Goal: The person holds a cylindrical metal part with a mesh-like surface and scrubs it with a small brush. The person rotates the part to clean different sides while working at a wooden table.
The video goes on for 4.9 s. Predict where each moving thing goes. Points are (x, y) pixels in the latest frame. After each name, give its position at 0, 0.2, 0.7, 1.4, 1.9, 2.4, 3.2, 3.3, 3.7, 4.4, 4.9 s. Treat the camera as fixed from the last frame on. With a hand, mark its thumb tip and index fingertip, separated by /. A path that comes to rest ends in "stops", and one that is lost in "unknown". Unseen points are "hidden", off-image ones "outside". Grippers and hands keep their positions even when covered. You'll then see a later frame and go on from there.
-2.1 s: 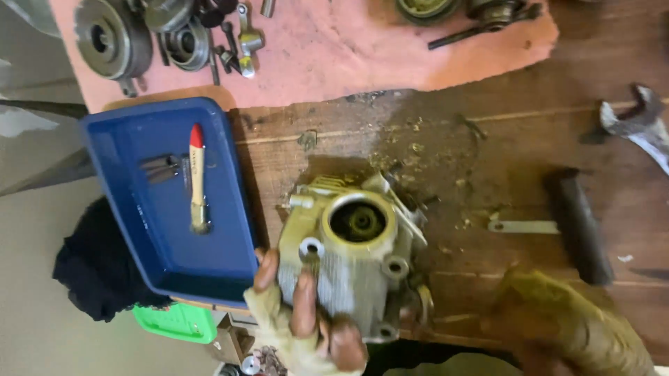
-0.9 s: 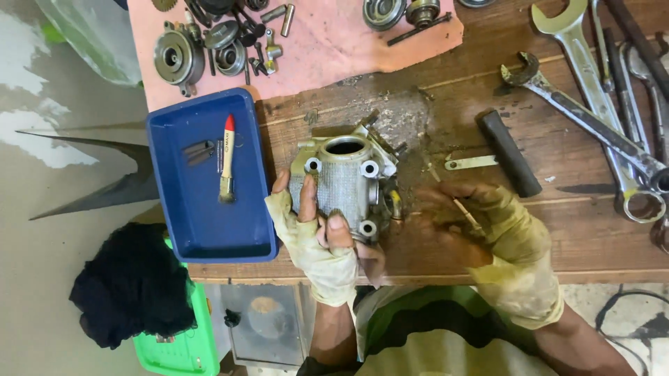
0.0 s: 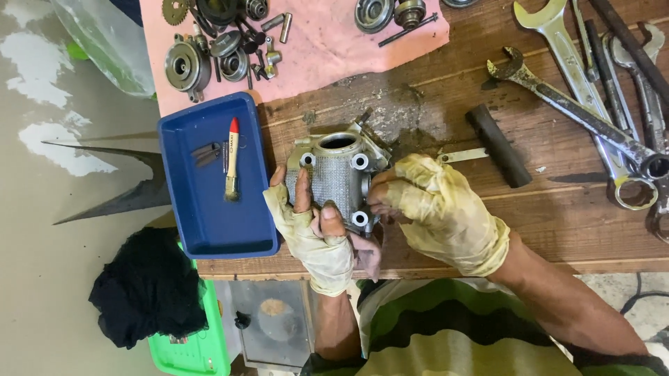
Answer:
aluminium cylinder head: (333, 183) (332, 181) (333, 180) (333, 178) (333, 179) (333, 176) (333, 173) (335, 176) (335, 178) (336, 171) (337, 168)
small pinkish rag: (365, 252) (364, 251) (365, 249) (366, 246) (365, 247) (364, 242) (364, 241) (365, 244) (371, 245) (369, 232) (370, 229)
left hand: (326, 210)/(301, 169) (325, 210)/(300, 169) (325, 209)/(301, 169) (322, 206)/(302, 169) (326, 209)/(303, 168) (324, 207)/(302, 168) (325, 191)/(300, 160) (326, 193)/(301, 161) (329, 202)/(302, 169) stops
right hand: (407, 203)/(373, 197) (395, 198)/(368, 198) (390, 201)/(360, 190) (361, 207)/(363, 208) (387, 202)/(368, 190) (380, 196)/(369, 201) (363, 220)/(359, 215) (364, 215)/(359, 217) (379, 211)/(362, 202) (361, 208)/(365, 200) (352, 221)/(365, 192)

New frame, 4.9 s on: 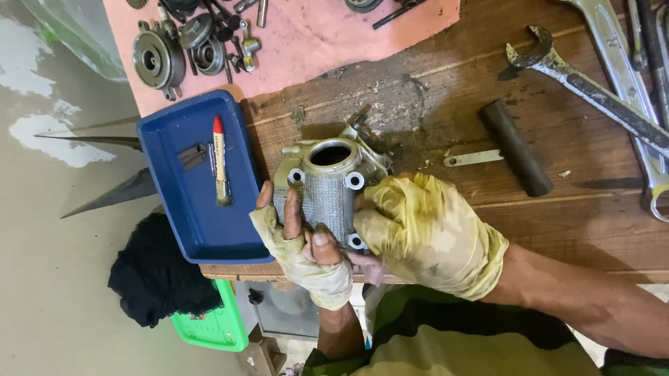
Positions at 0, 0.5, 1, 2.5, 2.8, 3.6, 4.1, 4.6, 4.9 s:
small pinkish rag: (366, 265) (365, 264) (366, 267) (357, 264) (355, 246) (359, 253) (368, 267) (368, 271) (365, 272)
left hand: (316, 234)/(291, 191) (316, 234)/(290, 192) (316, 237)/(290, 194) (329, 248)/(294, 202) (311, 241)/(289, 202) (314, 229)/(291, 190) (317, 236)/(290, 190) stops
right hand: (346, 255)/(359, 222) (356, 241)/(361, 224) (349, 267)/(357, 231) (405, 205)/(410, 196) (409, 243)/(394, 224) (382, 196)/(375, 198) (375, 233)/(365, 209) (383, 247)/(366, 220) (388, 220)/(359, 222)

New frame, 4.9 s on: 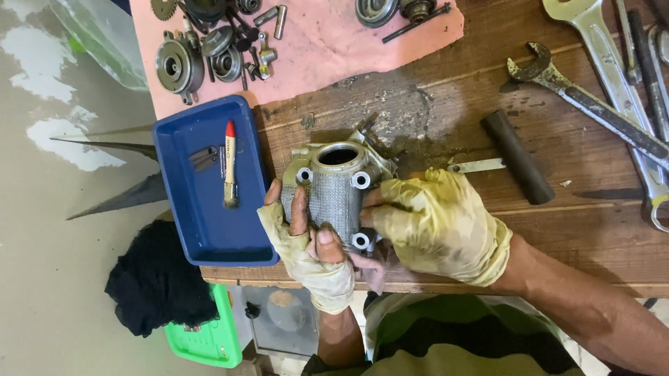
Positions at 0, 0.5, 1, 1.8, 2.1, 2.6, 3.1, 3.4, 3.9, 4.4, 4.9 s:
right hand: (393, 219)/(365, 218) (373, 234)/(363, 225) (361, 245)/(359, 228) (372, 228)/(359, 221) (370, 228)/(365, 219) (374, 245)/(360, 225) (380, 233)/(363, 227) (374, 237)/(364, 229) (399, 223)/(376, 227) (406, 211)/(415, 207) (409, 211)/(415, 210)

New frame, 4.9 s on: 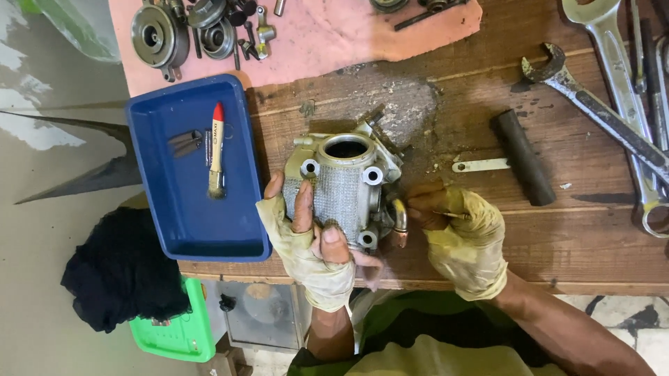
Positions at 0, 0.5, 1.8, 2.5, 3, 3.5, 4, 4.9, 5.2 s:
thin stick-like cleaning tool: (444, 213) hidden (462, 216) (449, 202) (442, 219) (409, 241) (388, 257) hidden hidden
small pinkish rag: (367, 264) (366, 262) (371, 259) (381, 274) (381, 275) (375, 280) (375, 281) (362, 283) (363, 282)
left hand: (326, 230)/(304, 182) (341, 240)/(312, 195) (328, 227)/(304, 184) (330, 223)/(306, 182) (331, 225)/(306, 183) (332, 236)/(306, 184) (325, 236)/(306, 186) stops
right hand: (414, 212)/(421, 211) (456, 236)/(464, 231) (419, 220)/(424, 213) (420, 198)/(423, 191) (411, 223)/(412, 222) (404, 261)/(407, 244) (393, 261)/(393, 260) (384, 277)/(388, 280) (384, 272)/(394, 295)

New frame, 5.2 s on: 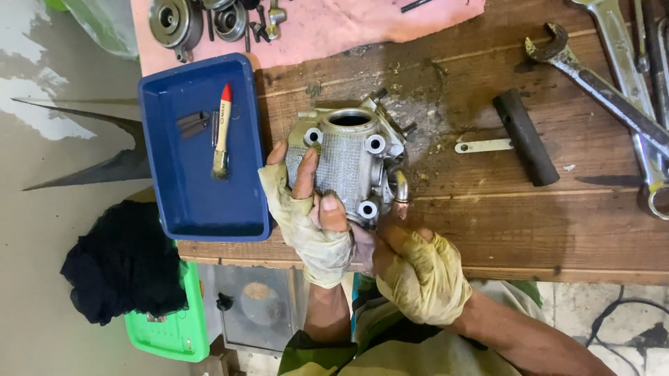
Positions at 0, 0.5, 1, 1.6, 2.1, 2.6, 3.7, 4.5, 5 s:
small pinkish rag: (362, 245) (362, 245) (363, 253) (362, 247) (364, 243) (366, 242) (378, 233) stops
right hand: (383, 248)/(393, 261) (384, 253)/(387, 252) (388, 254)/(393, 256) (379, 254)/(377, 234) (399, 249)/(394, 237) (388, 245)/(386, 252) (433, 218)/(434, 232) (425, 222)/(438, 237) (396, 233)/(393, 231)

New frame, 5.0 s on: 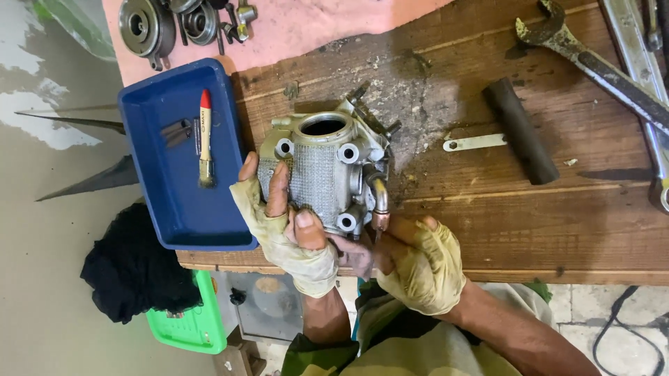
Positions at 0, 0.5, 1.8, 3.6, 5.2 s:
right hand: (385, 242)/(381, 241) (381, 254)/(382, 238) (381, 243)/(385, 246) (392, 235)/(392, 252) (391, 234)/(403, 244)

